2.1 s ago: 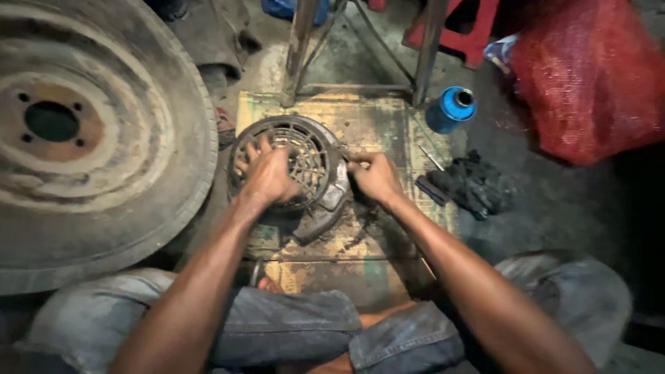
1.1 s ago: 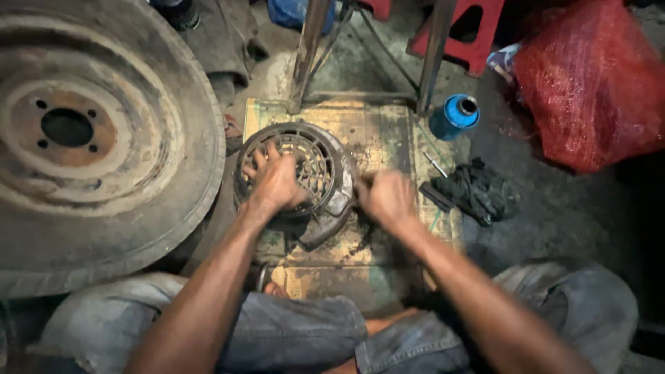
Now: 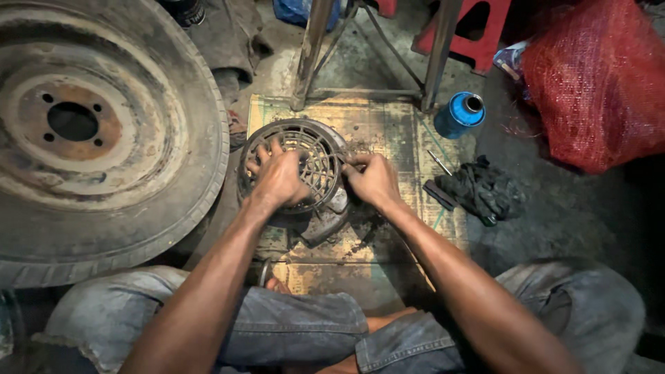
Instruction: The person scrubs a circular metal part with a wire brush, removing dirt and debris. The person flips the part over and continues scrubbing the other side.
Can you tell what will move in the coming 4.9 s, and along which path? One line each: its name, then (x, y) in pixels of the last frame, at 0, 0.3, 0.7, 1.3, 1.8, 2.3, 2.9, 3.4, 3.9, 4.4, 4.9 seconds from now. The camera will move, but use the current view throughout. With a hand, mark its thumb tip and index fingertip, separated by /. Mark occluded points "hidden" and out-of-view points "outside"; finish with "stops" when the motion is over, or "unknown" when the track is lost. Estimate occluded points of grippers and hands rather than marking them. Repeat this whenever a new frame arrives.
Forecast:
small flat metal scraper: (346, 161) (351, 157) (349, 156) (350, 159) (349, 156) (353, 155) (352, 160) (354, 155) (360, 162) (368, 212) (363, 204)
right hand: (347, 170)/(351, 164) (350, 162)/(352, 160) (348, 159)/(352, 154) (345, 163)/(348, 155) (350, 164)/(351, 157) (348, 156)/(353, 149) (348, 160)/(349, 154) (353, 156)/(356, 150) (359, 163)/(363, 161) (368, 218)/(365, 209) (366, 208)/(366, 201)

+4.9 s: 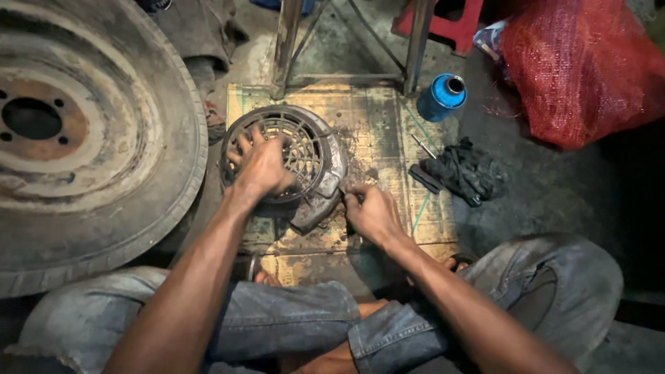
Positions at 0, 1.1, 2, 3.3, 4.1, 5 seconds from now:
small flat metal scraper: (347, 192) (352, 183) (354, 182) (355, 183) (352, 182) (370, 170)
left hand: (288, 182)/(288, 140) (282, 184)/(286, 139) (285, 185)/(283, 137) (287, 188)/(281, 141) (281, 185)/(278, 136) (273, 174)/(287, 119)
right hand: (350, 196)/(350, 189) (362, 184)/(362, 183) (363, 184)/(357, 178) (373, 178)/(365, 179) (365, 181)/(359, 179) (375, 163)/(370, 163)

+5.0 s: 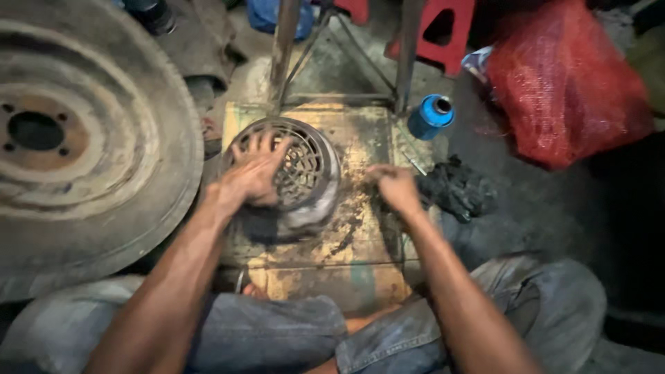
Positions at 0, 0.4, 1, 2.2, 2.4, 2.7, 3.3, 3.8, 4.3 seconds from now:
round metal grille cover: (282, 173) (284, 160) (287, 158) (285, 167) (283, 162) (281, 164) (286, 137) (286, 165) (293, 172)
small flat metal scraper: (369, 178) (346, 191) (346, 199) (348, 176) (336, 202) (337, 199) (383, 162) (411, 146) (359, 171)
left hand: (273, 180)/(288, 128) (287, 193)/(291, 143) (289, 190)/(288, 138) (248, 145)/(205, 111) (245, 152)/(207, 143) (253, 158)/(196, 152) (246, 110)/(250, 113) (336, 180)/(317, 163) (241, 140)/(205, 153)
right hand: (374, 171)/(369, 172) (345, 198)/(341, 197) (340, 192)/(343, 187) (355, 175)/(357, 169) (345, 186)/(346, 188) (346, 185)/(345, 182) (379, 164)/(389, 154) (414, 160)/(417, 152) (350, 179)/(364, 173)

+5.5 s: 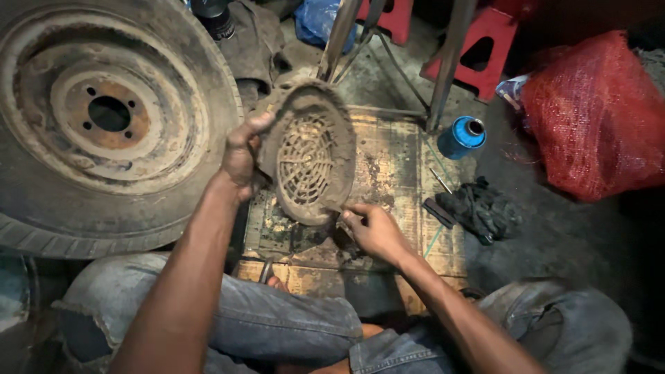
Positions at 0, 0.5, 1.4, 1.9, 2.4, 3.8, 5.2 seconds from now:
round metal grille cover: (308, 156) (328, 161) (320, 160) (328, 161) (323, 160) (322, 157) (325, 162)
small flat metal scraper: (343, 213) (321, 215) (344, 212) (345, 216) (344, 206) (365, 173) (343, 217)
left hand: (266, 115)/(293, 112) (295, 153)/(313, 130) (293, 147)/(312, 139) (310, 146)/(317, 149) (305, 142)/(304, 144) (300, 132)/(310, 146) (297, 153)/(311, 147)
right hand: (345, 215)/(345, 208) (331, 219)/(330, 209) (355, 215)/(352, 207) (346, 222)/(346, 218) (353, 212)/(348, 204) (380, 191)/(375, 179) (354, 225)/(361, 229)

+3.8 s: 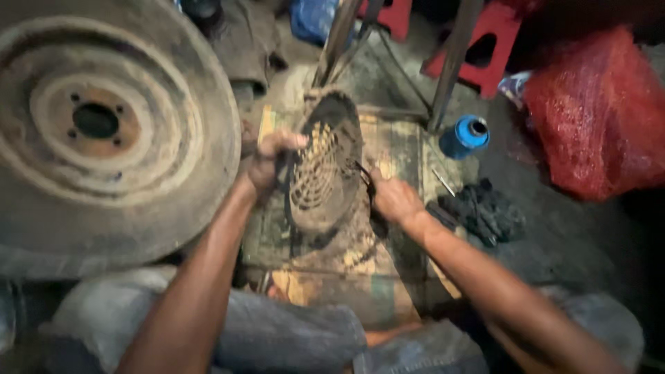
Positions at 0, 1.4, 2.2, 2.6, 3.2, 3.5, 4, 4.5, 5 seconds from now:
small flat metal scraper: (365, 175) (344, 221) (319, 235) (311, 235) (302, 234) (311, 234) (327, 225) (303, 226) (302, 227)
left hand: (299, 138)/(309, 151) (296, 160)/(310, 152) (302, 163)/(323, 148) (297, 162)/(318, 143) (293, 161)/(313, 151) (282, 159)/(301, 144) (261, 146)/(293, 145) (273, 146)/(295, 148) (266, 155)/(281, 146)
right hand: (381, 193)/(376, 181) (356, 229)/(362, 232) (322, 238)/(323, 245) (320, 242)/(322, 248) (309, 241)/(306, 251) (315, 237)/(318, 241) (334, 231)/(337, 218) (308, 235)/(307, 221) (304, 235)/(300, 224)

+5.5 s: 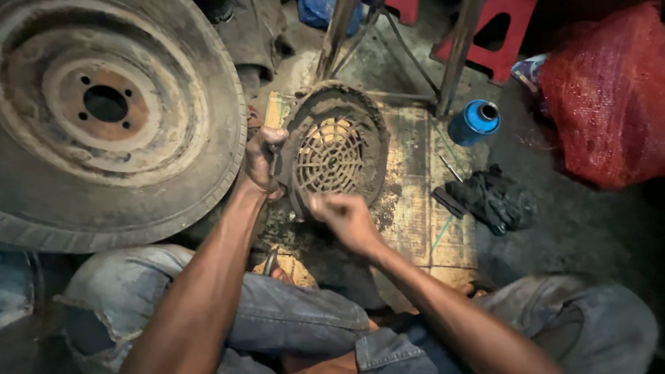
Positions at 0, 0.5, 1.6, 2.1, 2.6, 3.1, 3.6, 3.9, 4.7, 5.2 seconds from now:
round metal grille cover: (332, 154) (329, 154) (343, 167) (334, 160) (339, 164) (353, 169) (337, 158) (349, 165) (339, 165) (337, 157)
small flat metal scraper: (311, 199) (301, 173) (295, 169) (285, 189) (281, 184) (290, 178) (286, 187) (287, 181) (299, 183) (295, 166)
left hand: (277, 129)/(281, 139) (273, 135)/(304, 121) (279, 141)/(296, 147) (261, 130)/(294, 128) (262, 134)/(295, 125) (277, 135)/(310, 132) (260, 134)/(291, 127) (271, 136)/(296, 133) (280, 139)/(302, 132) (280, 132)/(299, 128)
right hand: (311, 206)/(307, 203) (309, 182)/(307, 178) (305, 178)/(293, 173) (295, 194)/(284, 188) (296, 190)/(287, 199) (302, 176)/(293, 189) (289, 183)/(285, 193) (295, 187)/(294, 191) (314, 199)/(311, 191) (308, 182)/(303, 169)

